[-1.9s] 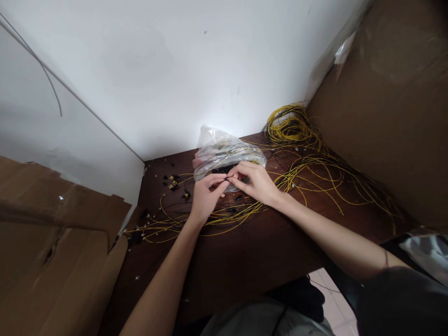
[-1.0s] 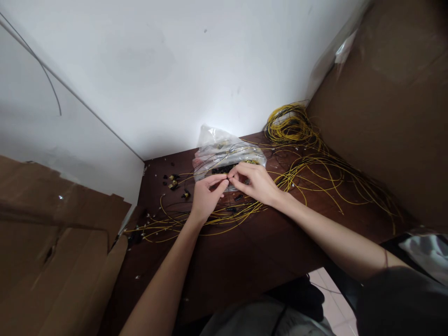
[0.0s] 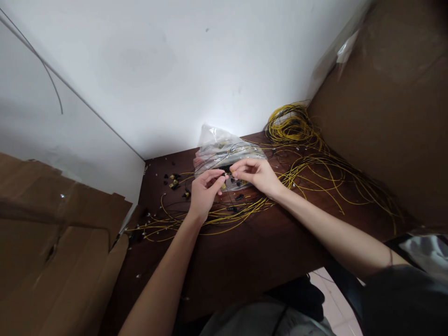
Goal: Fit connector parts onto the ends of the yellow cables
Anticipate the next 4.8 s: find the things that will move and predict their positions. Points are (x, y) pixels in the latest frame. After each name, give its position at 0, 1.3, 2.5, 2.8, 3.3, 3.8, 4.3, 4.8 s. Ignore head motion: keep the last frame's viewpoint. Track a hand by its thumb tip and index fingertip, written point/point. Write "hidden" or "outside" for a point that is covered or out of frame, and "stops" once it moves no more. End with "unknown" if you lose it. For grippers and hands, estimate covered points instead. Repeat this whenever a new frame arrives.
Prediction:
right hand: (233, 176)/(232, 171) (230, 180)/(231, 176) (229, 182)/(231, 179) (229, 182)/(230, 179) (229, 183)/(229, 181) stops

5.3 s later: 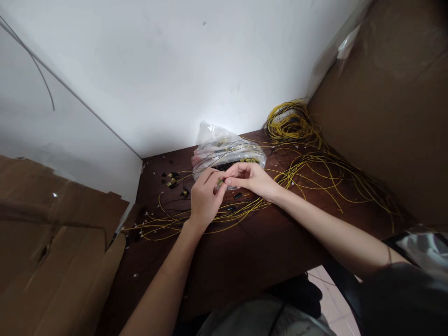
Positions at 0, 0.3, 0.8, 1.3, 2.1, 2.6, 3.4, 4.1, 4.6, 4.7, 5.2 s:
small yellow connector part: hidden hidden hidden hidden hidden hidden (219, 173) (212, 173) (210, 167) (212, 168) (222, 173)
left hand: (227, 180)/(228, 179) (226, 180)/(228, 177) (226, 178)/(228, 176) (226, 180)/(229, 178) (229, 181)/(232, 176) (226, 178)/(229, 174) (220, 176)/(223, 172) (215, 173)/(211, 175) (211, 170)/(211, 166) (213, 171)/(213, 167) (221, 177)/(224, 172)
right hand: (225, 184)/(225, 178) (227, 180)/(224, 174) (229, 177)/(226, 170) (230, 180)/(228, 173) (226, 180)/(223, 183) (227, 179)/(227, 184) (230, 171)/(229, 175) (238, 173)/(231, 173) (238, 176)/(234, 175) stops

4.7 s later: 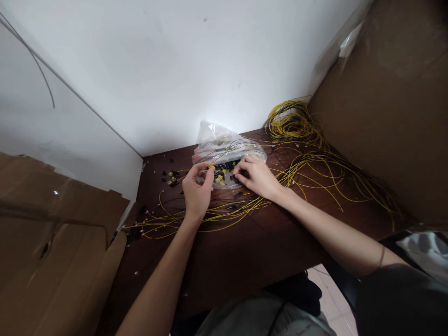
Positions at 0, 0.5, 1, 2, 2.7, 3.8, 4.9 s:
small yellow connector part: (212, 167) (222, 172) (226, 175) (226, 176) hidden hidden hidden
left hand: (213, 170)/(213, 166) (221, 176)/(224, 171) (226, 179)/(227, 174) (227, 180)/(227, 175) (229, 181)/(229, 174) (226, 183)/(226, 178) (224, 181)/(226, 176)
right hand: (238, 174)/(235, 174) (237, 175)/(234, 175) (228, 174)/(230, 172) (233, 177)/(229, 177) (235, 178)/(234, 181) (233, 179)/(229, 181) (230, 181)/(227, 184)

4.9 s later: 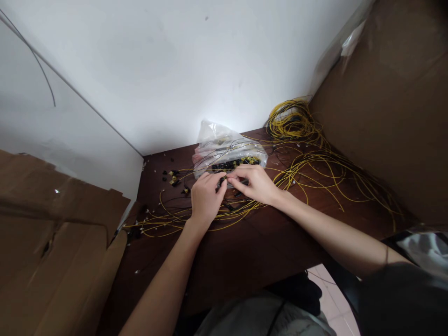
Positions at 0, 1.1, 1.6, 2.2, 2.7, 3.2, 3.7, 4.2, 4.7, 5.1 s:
thin cable with connector parts: (227, 177) (226, 181) (226, 181) (226, 181) (228, 177) (226, 176) (223, 169) (230, 150) (248, 131) (234, 151)
left hand: (224, 180)/(227, 176) (228, 182)/(230, 181) (227, 182)/(228, 182) (227, 184)/(230, 181) (227, 180)/(234, 169) (229, 180)/(231, 175) (217, 171)/(212, 163) (195, 167)/(200, 166) (189, 168)/(194, 168) (186, 172)/(190, 166)
right hand: (231, 180)/(228, 184) (225, 185)/(227, 180) (224, 185)/(226, 182) (227, 184)/(230, 185) (230, 178)/(228, 174) (227, 181)/(223, 170) (232, 178)/(227, 171) (273, 130)/(256, 133) (349, 48)/(340, 53) (269, 134)/(270, 144)

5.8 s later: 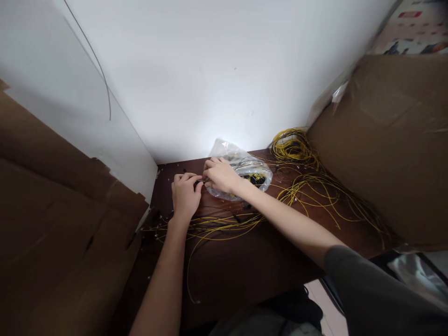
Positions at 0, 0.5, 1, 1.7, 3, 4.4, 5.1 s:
thin cable with connector parts: (204, 178) (202, 175) (208, 167) (208, 175) (238, 157) (240, 167) (245, 164)
left hand: (201, 182)/(204, 179) (197, 175)/(197, 169) (185, 165)/(191, 163) (207, 170)/(203, 176) (187, 172)/(187, 174) (187, 182)/(188, 178) (221, 186)/(227, 184)
right hand: (206, 184)/(205, 179) (205, 173)/(204, 175) (212, 166)/(209, 169) (211, 175)/(210, 181) (282, 144)/(281, 146) (302, 152)/(299, 146) (226, 208)/(229, 208)

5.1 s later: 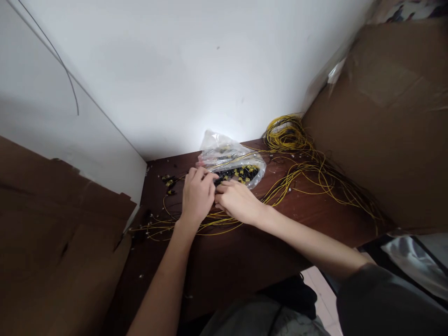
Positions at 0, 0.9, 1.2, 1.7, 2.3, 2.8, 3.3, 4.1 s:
yellow cable: hidden hidden hidden (243, 227) (246, 224) (222, 187) (229, 178) (253, 165)
left hand: (211, 181)/(217, 179) (171, 182)/(177, 177) (168, 194)/(164, 180) (166, 197)/(165, 179) (211, 183)/(205, 172) (225, 183)/(212, 174) (229, 182)/(229, 197) (234, 197)/(231, 209)
right hand: (217, 204)/(220, 204) (225, 199)/(226, 202) (219, 214)/(219, 216) (216, 217)/(215, 218) (213, 207)/(212, 205) (220, 191)/(218, 186) (234, 172)/(233, 169) (274, 141)/(277, 141)

